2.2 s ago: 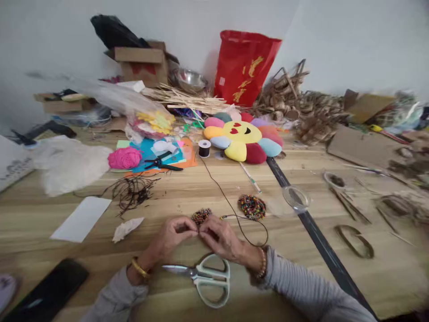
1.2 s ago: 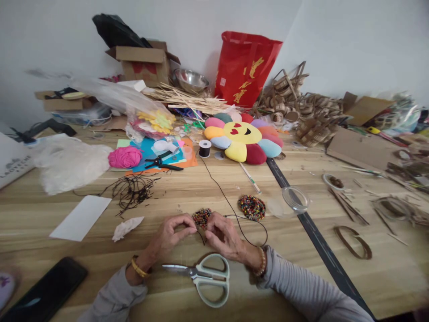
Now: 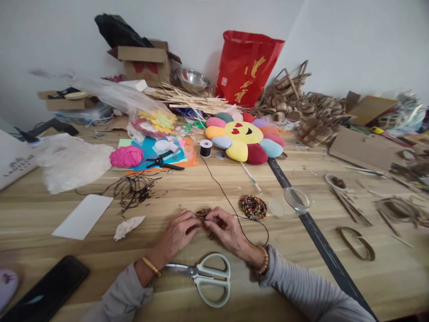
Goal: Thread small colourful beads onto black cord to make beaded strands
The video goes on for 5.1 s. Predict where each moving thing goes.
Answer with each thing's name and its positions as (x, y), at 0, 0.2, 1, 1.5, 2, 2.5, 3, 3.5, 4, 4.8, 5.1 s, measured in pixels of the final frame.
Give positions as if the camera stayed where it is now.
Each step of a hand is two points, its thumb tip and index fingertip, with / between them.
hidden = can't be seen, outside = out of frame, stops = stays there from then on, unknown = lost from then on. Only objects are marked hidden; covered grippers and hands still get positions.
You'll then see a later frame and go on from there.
left hand: (199, 226)/(202, 229) (201, 225)/(203, 228) (197, 227)/(197, 226) (197, 228)/(198, 227) (198, 229)/(197, 229) (198, 231)/(196, 233) (197, 230)/(195, 233) (197, 228)/(194, 231) (198, 236)/(196, 230) (199, 231)/(194, 234) (197, 232)/(192, 237)
right hand: (205, 222)/(206, 223) (206, 222)/(206, 223) (205, 227)/(205, 231) (205, 229)/(204, 232) (204, 229)/(204, 232) (202, 233)/(201, 233) (202, 242)/(205, 239) (204, 234)/(204, 231) (203, 233)/(201, 234) (205, 238)/(204, 237) (211, 232)/(209, 234)

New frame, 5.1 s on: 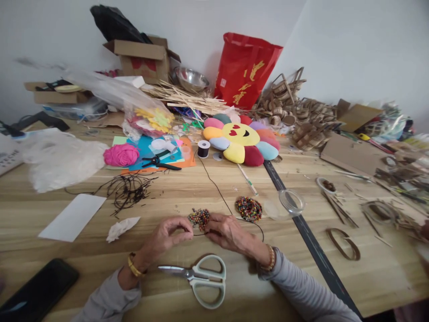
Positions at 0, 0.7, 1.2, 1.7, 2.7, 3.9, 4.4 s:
black beading cord: (232, 215) (230, 215) (232, 215) (234, 216) (224, 198) (233, 215) (232, 214)
left hand: (194, 234)/(188, 238) (194, 231)/(193, 235) (194, 240)/(194, 245) (190, 214)/(191, 216) (201, 229)/(213, 214) (186, 221)/(190, 223) (187, 222)/(189, 225)
right hand: (207, 234)/(205, 236) (194, 239)/(194, 229) (198, 245)/(199, 247) (202, 245)/(205, 247) (214, 212)/(213, 213) (201, 230)/(199, 232) (199, 239)/(197, 242)

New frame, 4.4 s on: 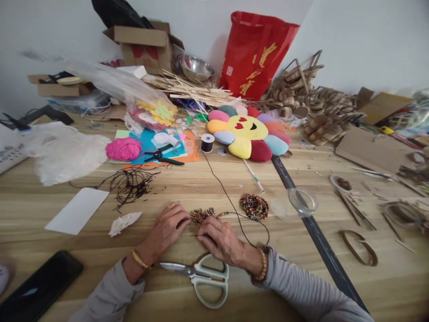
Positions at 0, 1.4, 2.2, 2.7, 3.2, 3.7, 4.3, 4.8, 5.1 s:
small dark bead: hidden (194, 228) (196, 232) (198, 235) hidden hidden hidden hidden hidden
left hand: (189, 219)/(191, 222) (192, 231)/(191, 230) (194, 234)/(193, 232) (197, 234)/(194, 237) (197, 233)/(193, 238) (194, 228)/(191, 232) (189, 216)/(192, 217) (190, 223)/(191, 224) (193, 228)/(193, 229)

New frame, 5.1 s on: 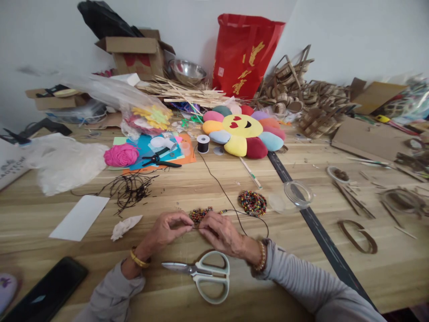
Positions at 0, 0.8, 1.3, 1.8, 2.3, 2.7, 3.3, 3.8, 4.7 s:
left hand: (192, 227)/(192, 229) (192, 228)/(193, 230) (194, 231)/(196, 232) (197, 231)/(193, 236) (194, 232)/(189, 236) (197, 234)/(194, 238) (195, 230)/(192, 234) (194, 232)/(194, 236) (191, 213)/(194, 214)
right hand: (202, 231)/(201, 233) (201, 230)/(201, 233) (200, 233)/(199, 234) (199, 238)/(198, 237) (199, 245)/(203, 235) (198, 241)/(197, 239) (200, 234)/(199, 237) stops

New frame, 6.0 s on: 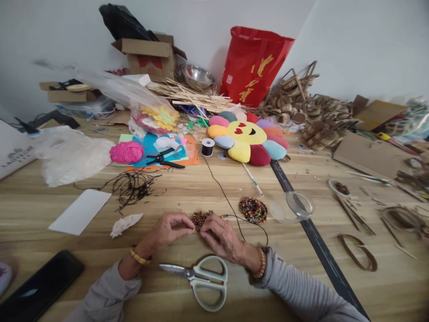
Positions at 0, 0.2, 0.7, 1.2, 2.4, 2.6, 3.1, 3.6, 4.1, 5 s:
black beading cord: (236, 216) (236, 217) (236, 216) (236, 217) (227, 205) (227, 204) (230, 209) (228, 205) (227, 203) (236, 216)
left hand: (194, 231)/(193, 232) (194, 232)/(194, 233) (195, 232)/(195, 234) (197, 235)/(193, 236) (189, 236)/(187, 237) (191, 245)/(188, 247) (195, 253)/(192, 254) (183, 235)/(180, 237) (197, 245)/(193, 247) (193, 240)/(190, 243)
right hand: (203, 234)/(202, 236) (203, 234)/(201, 236) (203, 234)/(201, 237) (201, 237)/(200, 236) (234, 215)/(231, 219) (234, 216)/(231, 218) (238, 225)/(236, 229) (235, 217)/(234, 222) (224, 225)/(221, 221) (202, 243)/(204, 247)

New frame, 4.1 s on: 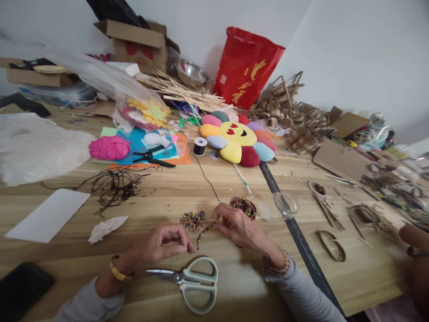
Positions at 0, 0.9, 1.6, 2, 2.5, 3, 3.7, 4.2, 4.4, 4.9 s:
black beading cord: (220, 204) (228, 217) (229, 220) (228, 219) (228, 217) (229, 215) (229, 214) (229, 217) (227, 217) (225, 217)
small pale bead: hidden hidden hidden hidden hidden hidden (182, 223) (183, 233) (184, 233) (185, 238)
left hand: (189, 249)/(184, 250) (184, 243)/(181, 246) (188, 241)/(187, 245) (190, 242)/(188, 246) (184, 219)/(182, 224) (184, 214)/(188, 216) (181, 224)/(180, 226) (182, 233)/(182, 235) (183, 237)/(182, 236) (183, 240)/(184, 238)
right hand: (215, 226)/(212, 222) (194, 245)/(195, 250) (195, 248)/(195, 249) (190, 246)/(193, 247) (194, 242)/(194, 245) (194, 245)/(193, 250) (187, 270)/(190, 269) (205, 228)/(202, 231) (202, 232)/(199, 234) (196, 241)/(193, 241)

